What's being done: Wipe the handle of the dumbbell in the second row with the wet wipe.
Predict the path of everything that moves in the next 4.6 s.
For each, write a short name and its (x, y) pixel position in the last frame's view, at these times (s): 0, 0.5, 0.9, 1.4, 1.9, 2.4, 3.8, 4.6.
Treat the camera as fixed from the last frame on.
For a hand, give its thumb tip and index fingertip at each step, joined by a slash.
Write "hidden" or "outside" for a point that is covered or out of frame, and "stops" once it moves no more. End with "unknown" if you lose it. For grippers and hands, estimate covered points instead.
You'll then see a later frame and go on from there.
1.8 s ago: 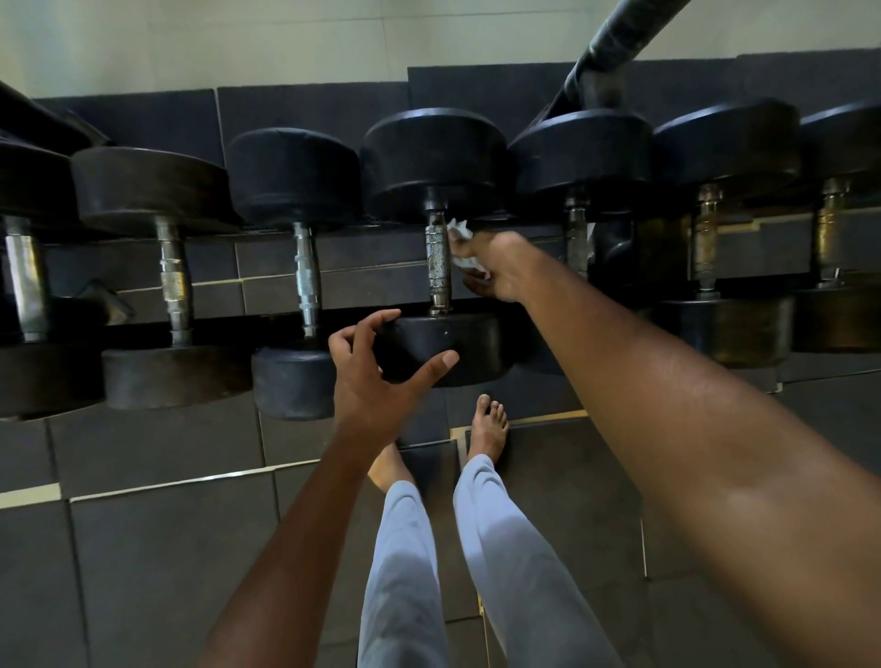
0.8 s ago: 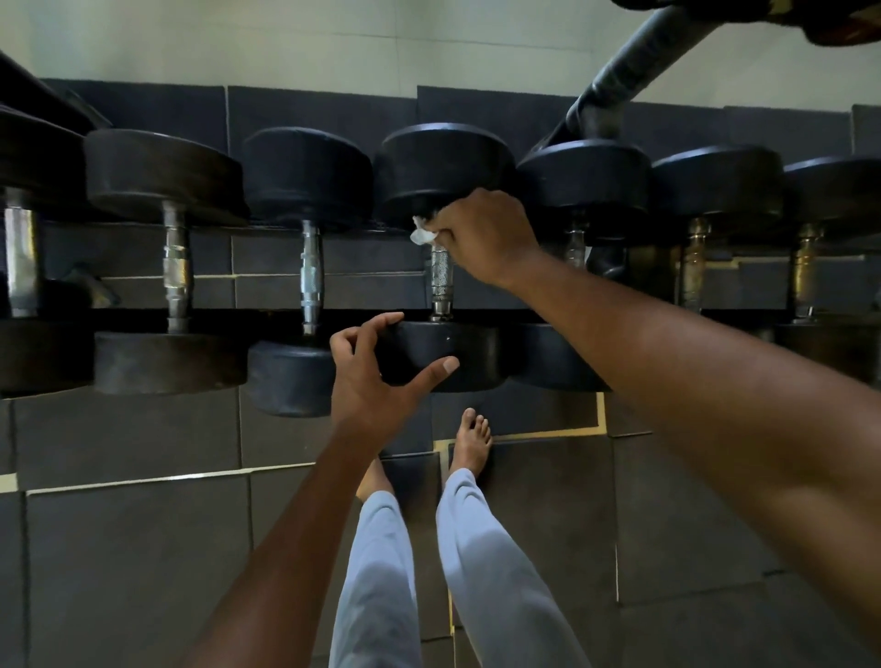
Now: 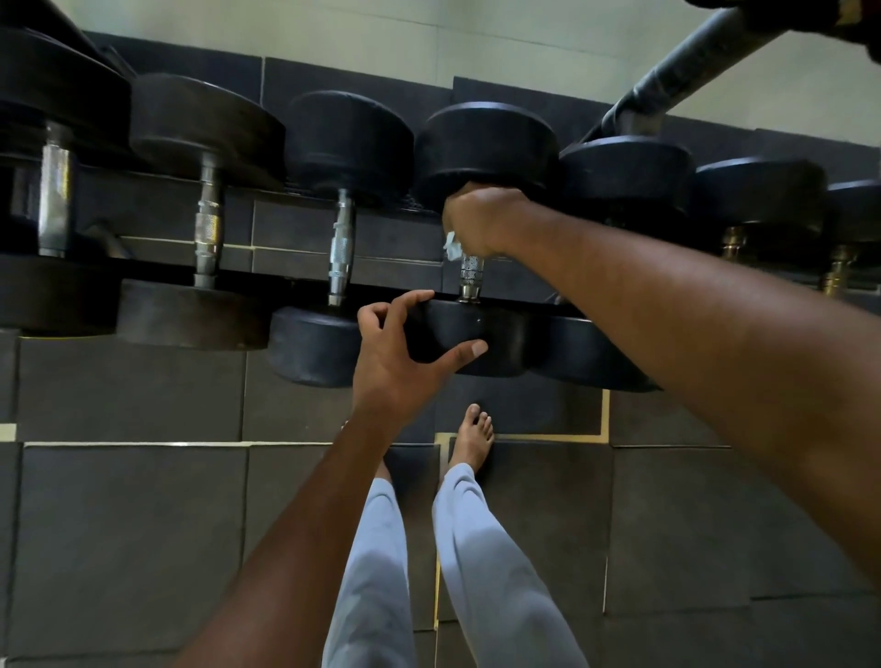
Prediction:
white wet wipe: (452, 248) (448, 290) (488, 283) (628, 281) (611, 310) (584, 307) (611, 307) (620, 229)
left hand: (480, 347)/(430, 292) (478, 349)/(430, 294) (481, 350)/(433, 294) (600, 359)/(581, 325) (641, 351)/(596, 315) stops
right hand: (474, 235)/(451, 225) (454, 284)/(452, 283) (493, 284)/(488, 287) (636, 282)/(627, 280) (629, 310)/(614, 302) (593, 299)/(590, 296) (613, 314)/(609, 313) (627, 226)/(625, 231)

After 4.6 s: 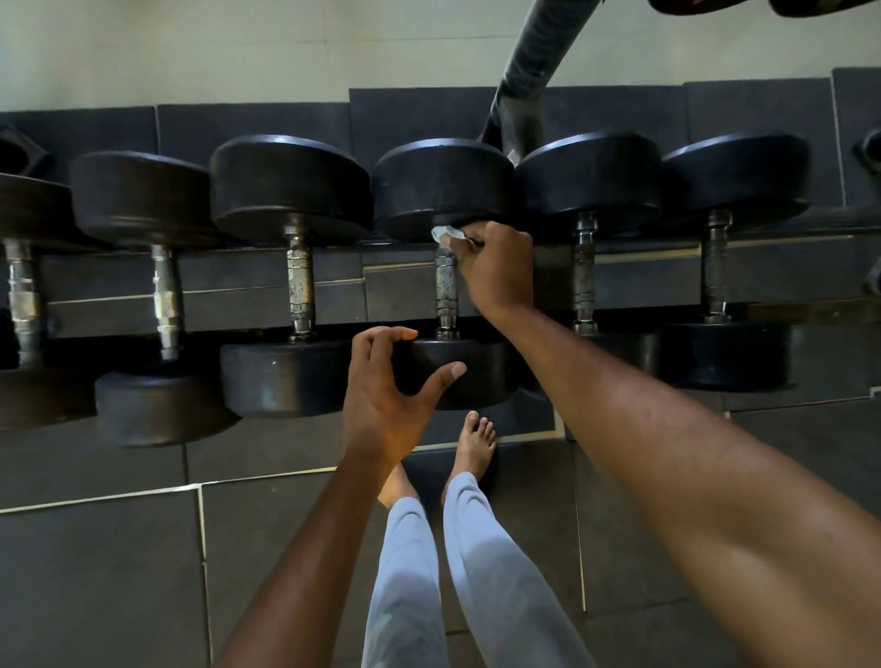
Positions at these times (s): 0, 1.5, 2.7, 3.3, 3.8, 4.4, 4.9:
white wet wipe: (446, 237) hidden (419, 258) (491, 280) (554, 300) (593, 308) (564, 310)
left hand: (457, 368)/(413, 332) (456, 368)/(413, 334) (454, 368)/(411, 332) (454, 369)/(411, 333) (512, 384)/(472, 340) (623, 363)/(576, 333) (623, 365)/(576, 331)
right hand: (449, 233)/(456, 237) (448, 242)/(457, 244) (439, 250)/(420, 252) (436, 320)/(431, 322) (563, 294)/(553, 296) (597, 321)/(581, 309) (582, 313)/(581, 312)

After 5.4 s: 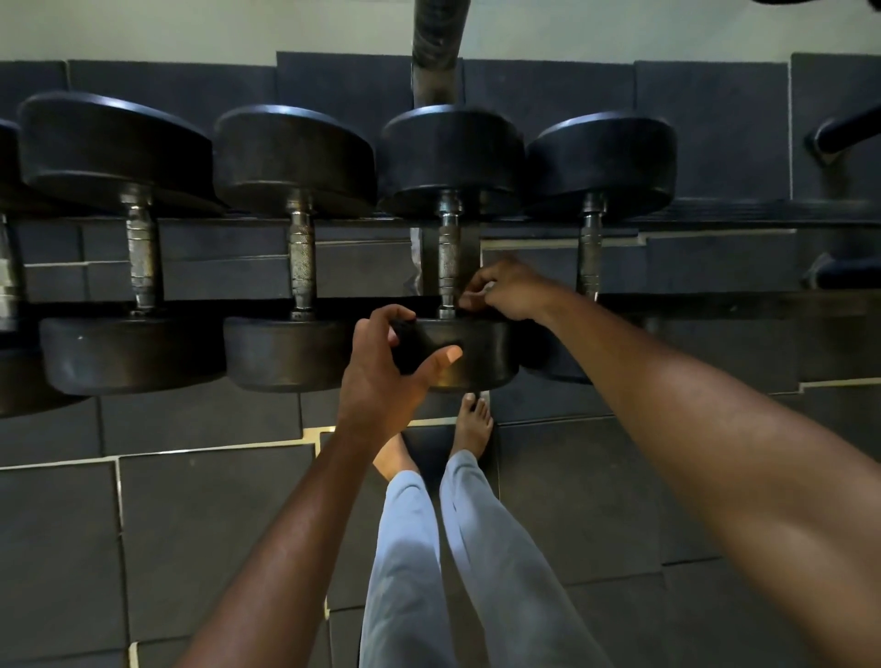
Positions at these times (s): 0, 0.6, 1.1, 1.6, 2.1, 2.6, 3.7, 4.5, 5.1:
white wet wipe: (478, 292) (455, 287) (456, 251) (447, 219) (462, 229) (465, 230) (463, 291) (430, 252) (428, 295)
right hand: (460, 305)/(463, 298) (443, 304)/(444, 289) (454, 246)/(454, 242) (448, 223)/(449, 226) (464, 210)/(461, 223) (457, 236)/(457, 226) (458, 298)/(456, 289) (444, 241)/(436, 241) (434, 302)/(432, 293)

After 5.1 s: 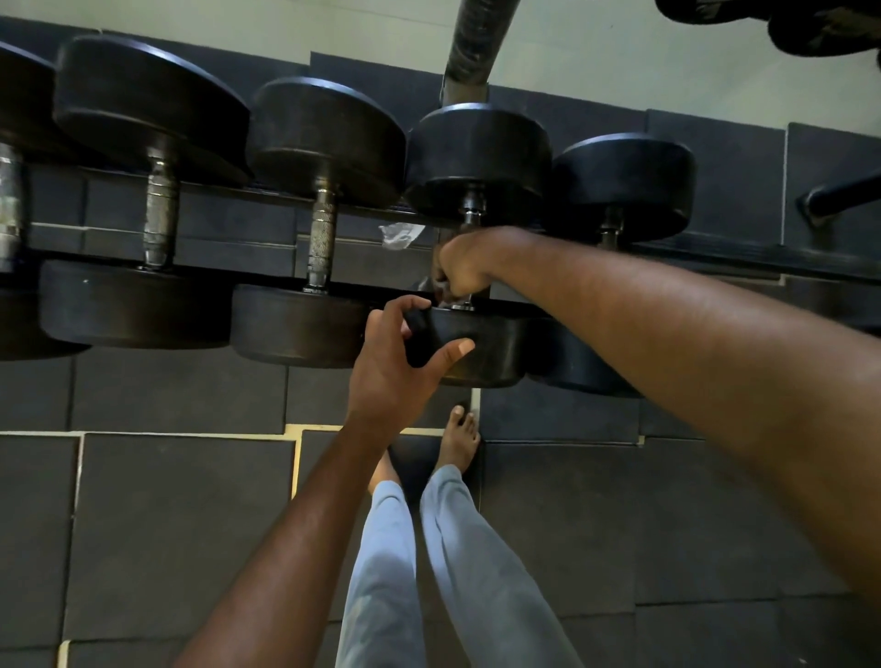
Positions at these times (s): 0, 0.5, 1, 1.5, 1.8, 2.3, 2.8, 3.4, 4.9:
white wet wipe: (442, 289) (566, 277) (609, 307) (576, 303) (604, 309) (616, 304) (616, 300) (614, 239) (612, 299)
left hand: (465, 347)/(425, 305) (506, 349)/(479, 316) (621, 354)/(576, 316) (620, 353)/(577, 317) (622, 353)/(577, 316) (622, 355)/(578, 317) (623, 354)/(578, 317) (631, 353)/(581, 317) (633, 355)/(583, 318)
right hand: (448, 296)/(445, 288) (567, 276)/(563, 274) (623, 310)/(603, 299) (590, 297)/(581, 288) (614, 316)/(610, 312) (613, 308)/(606, 306) (616, 301)/(607, 294) (621, 245)/(616, 239) (609, 294)/(606, 291)

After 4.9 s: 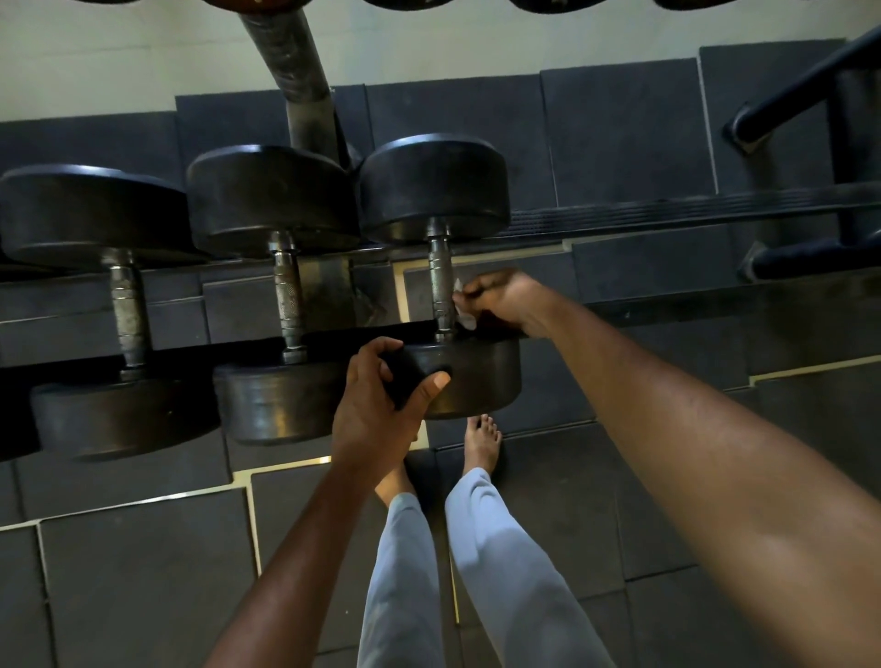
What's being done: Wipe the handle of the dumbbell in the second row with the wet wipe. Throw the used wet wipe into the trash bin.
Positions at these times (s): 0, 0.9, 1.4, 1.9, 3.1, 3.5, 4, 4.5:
white wet wipe: (463, 306) (412, 261) (419, 297) hidden (456, 485) outside outside hidden
left hand: (442, 380)/(399, 345) (441, 378)/(394, 344) (441, 380)/(394, 348) (443, 384)/(402, 351) (404, 574)/(338, 488) outside outside unknown
right hand: (454, 303)/(458, 297) (439, 257)/(407, 245) (425, 262)/(428, 258) (429, 327)/(426, 325) (474, 481)/(464, 461) outside outside unknown

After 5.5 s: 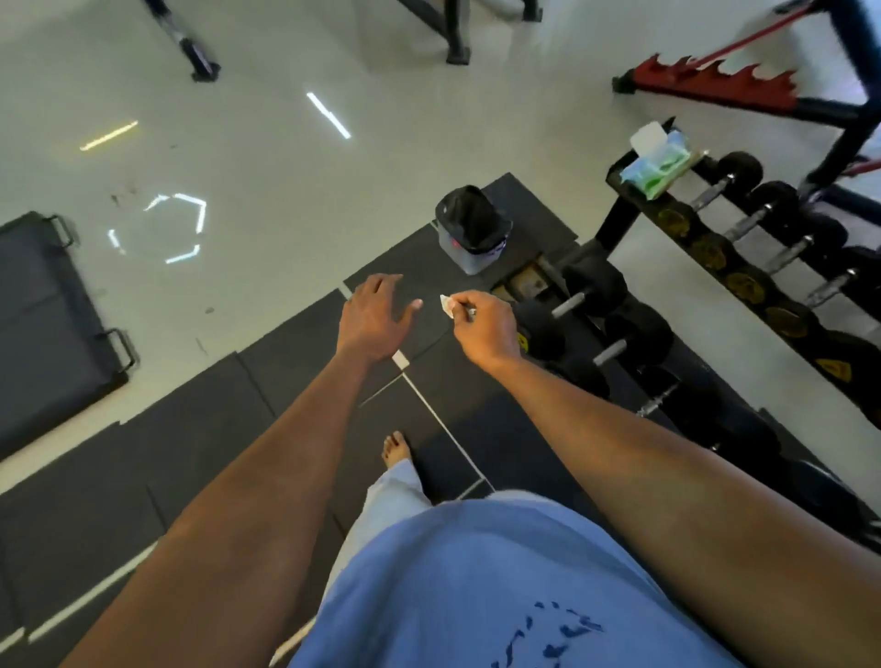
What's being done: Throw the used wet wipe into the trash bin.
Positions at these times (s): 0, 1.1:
white wet wipe: (449, 306) (479, 170)
left hand: (416, 300)/(396, 277) (466, 160)/(465, 154)
right hand: (458, 307)/(455, 304) (484, 170)/(482, 173)

